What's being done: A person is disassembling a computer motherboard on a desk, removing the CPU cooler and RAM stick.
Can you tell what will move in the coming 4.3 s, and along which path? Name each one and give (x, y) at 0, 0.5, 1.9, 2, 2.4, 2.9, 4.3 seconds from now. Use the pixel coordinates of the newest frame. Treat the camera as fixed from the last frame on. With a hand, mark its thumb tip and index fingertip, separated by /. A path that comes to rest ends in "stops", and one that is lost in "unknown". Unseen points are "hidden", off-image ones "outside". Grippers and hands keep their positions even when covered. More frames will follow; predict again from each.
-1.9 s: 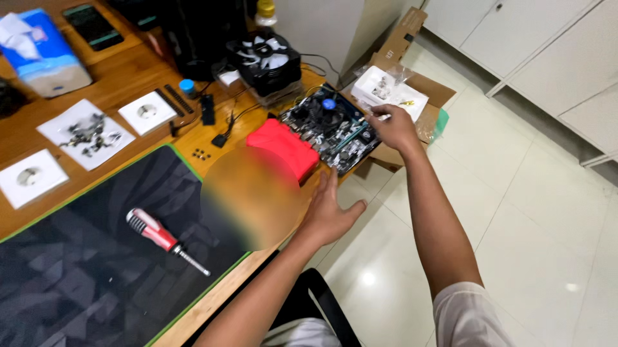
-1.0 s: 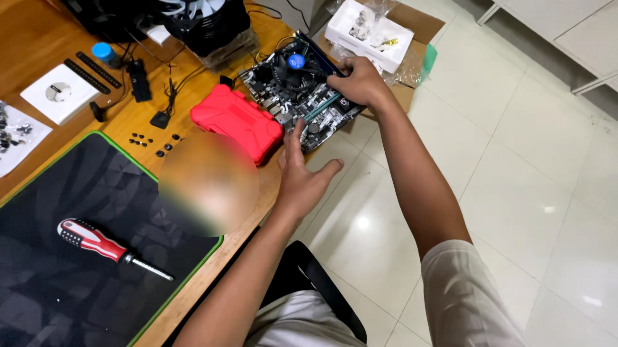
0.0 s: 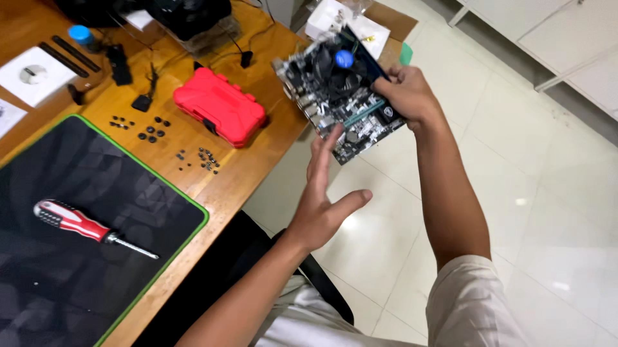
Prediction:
grey camouflage motherboard: (340, 94) (215, 164) outside outside outside outside outside
round CPU cooler with blue label: (340, 66) (221, 127) outside outside outside stops
left hand: (367, 191)/(338, 127) (226, 258)/(175, 231) outside outside outside outside outside
right hand: (370, 83)/(369, 81) (267, 153)/(267, 127) (41, 305)/(63, 254) (39, 306)/(61, 255) (33, 305)/(52, 255) outside outside

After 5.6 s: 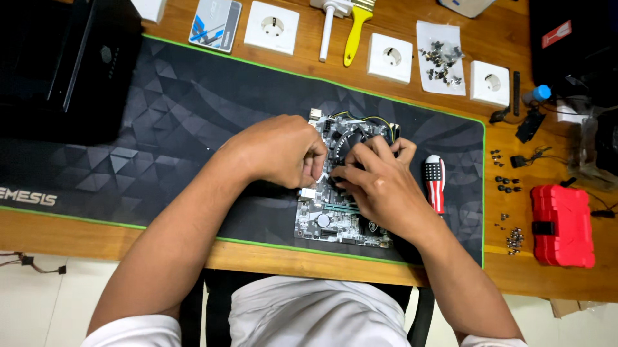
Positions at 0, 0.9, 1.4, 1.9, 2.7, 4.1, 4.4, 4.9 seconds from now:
left hand: (309, 185)/(312, 181) (310, 184)/(314, 180) (310, 183)/(313, 179) (308, 126)/(309, 122) (310, 127)/(312, 122) (363, 184)/(373, 130) (355, 185)/(371, 130) (362, 181)/(372, 129)
right hand: (341, 182)/(339, 177) (340, 181)/(342, 177) (352, 152)/(359, 143) (338, 128)/(349, 133) (337, 133)/(345, 133) (397, 143)/(394, 135) (394, 146)/(393, 142) (393, 146)/(389, 143)

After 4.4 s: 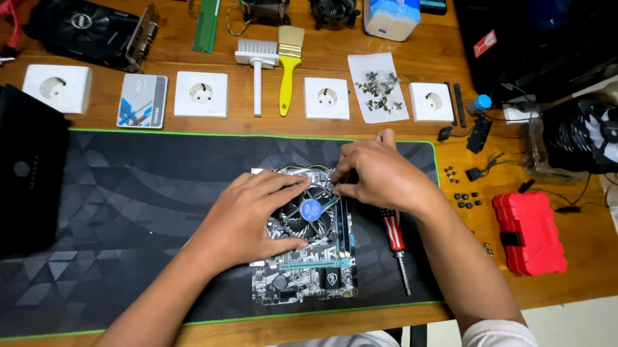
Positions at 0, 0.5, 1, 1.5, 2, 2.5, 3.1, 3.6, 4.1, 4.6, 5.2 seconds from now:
left hand: (300, 247)/(305, 188) (307, 242)/(307, 187) (304, 241)/(306, 188) (252, 172)/(254, 165) (253, 177)/(261, 172) (251, 176)/(259, 171) (250, 178)/(258, 171) (251, 179)/(258, 172) (254, 178)/(260, 174) (297, 232)/(296, 210) (296, 227)/(296, 210)
right hand: (340, 191)/(338, 187) (337, 193)/(333, 190) (337, 191)/(333, 187) (327, 177)/(321, 171) (283, 179)/(284, 174) (280, 174)/(286, 179) (277, 146)/(273, 145) (354, 133)/(356, 122) (339, 163)/(337, 156) (334, 242)/(338, 228) (336, 245)/(338, 232)

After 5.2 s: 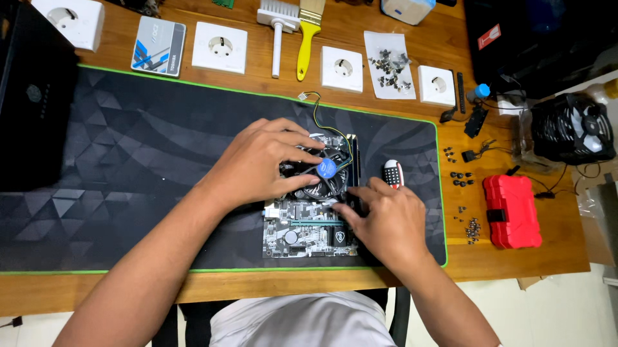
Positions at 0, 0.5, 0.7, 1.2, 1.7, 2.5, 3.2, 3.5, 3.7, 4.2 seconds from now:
left hand: (316, 182)/(316, 166) (314, 180)/(316, 166) (314, 181)/(317, 165) (315, 156)/(317, 152) (305, 159)/(306, 155) (304, 159)/(307, 157) (284, 180)/(292, 147) stops
right hand: (346, 207)/(349, 194) (350, 203)/(351, 192) (349, 204)/(352, 194) (327, 204)/(327, 184) (303, 201)/(302, 194) (298, 196)/(305, 197) (314, 203)/(309, 179) (299, 207)/(298, 190) (305, 199)/(302, 196) (306, 193)/(301, 196)

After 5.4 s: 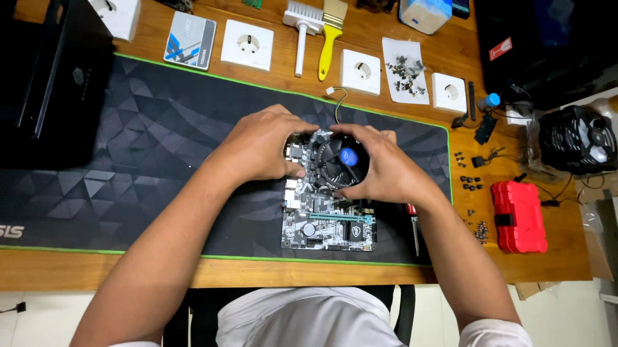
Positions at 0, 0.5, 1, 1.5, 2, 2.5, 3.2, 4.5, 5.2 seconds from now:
round CPU cooler with blue label: (344, 161) (341, 164) (346, 163) (360, 162) (360, 162) (352, 166) (346, 120) (268, 52) (179, 111)
left hand: (303, 174)/(313, 132) (304, 169)/(315, 138) (319, 144)/(325, 139) (325, 137)/(334, 136) (344, 168)/(340, 128) (347, 207)/(363, 126) (356, 150)/(344, 86) (213, 17)/(276, 52) (164, 137)/(167, 129)
right hand: (343, 197)/(334, 129) (340, 201)/(330, 132) (341, 202)/(338, 129) (383, 149)/(377, 126) (363, 150)/(364, 142) (363, 147)/(370, 140) (392, 123)/(404, 105) (279, 108)/outside (195, 143)/(176, 81)

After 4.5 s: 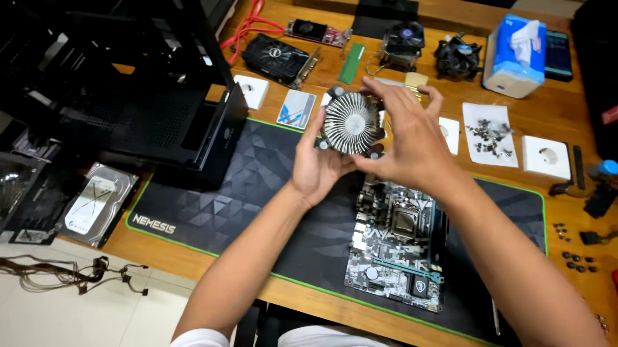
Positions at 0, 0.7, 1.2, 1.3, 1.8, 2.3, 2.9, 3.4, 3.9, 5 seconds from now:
round CPU cooler with blue label: (351, 123) (282, 161) stops
left hand: (316, 102)/(358, 123) (269, 179)/(273, 174) (281, 189)/(291, 194) (293, 188)/(304, 192) (362, 150)/(374, 159) (377, 171)/(382, 183) (438, 260)/(436, 259) (429, 263)/(421, 265) (420, 266)/(411, 266) (418, 264)/(418, 264)
right hand: (355, 164)/(363, 84) (289, 185)/(284, 140) (415, 168)/(422, 160) (465, 171)/(476, 185) (535, 175)/(544, 211) (490, 186)/(494, 183) (469, 185)/(467, 182) (450, 187)/(443, 185) (445, 191)/(442, 184) (444, 188)/(444, 180)

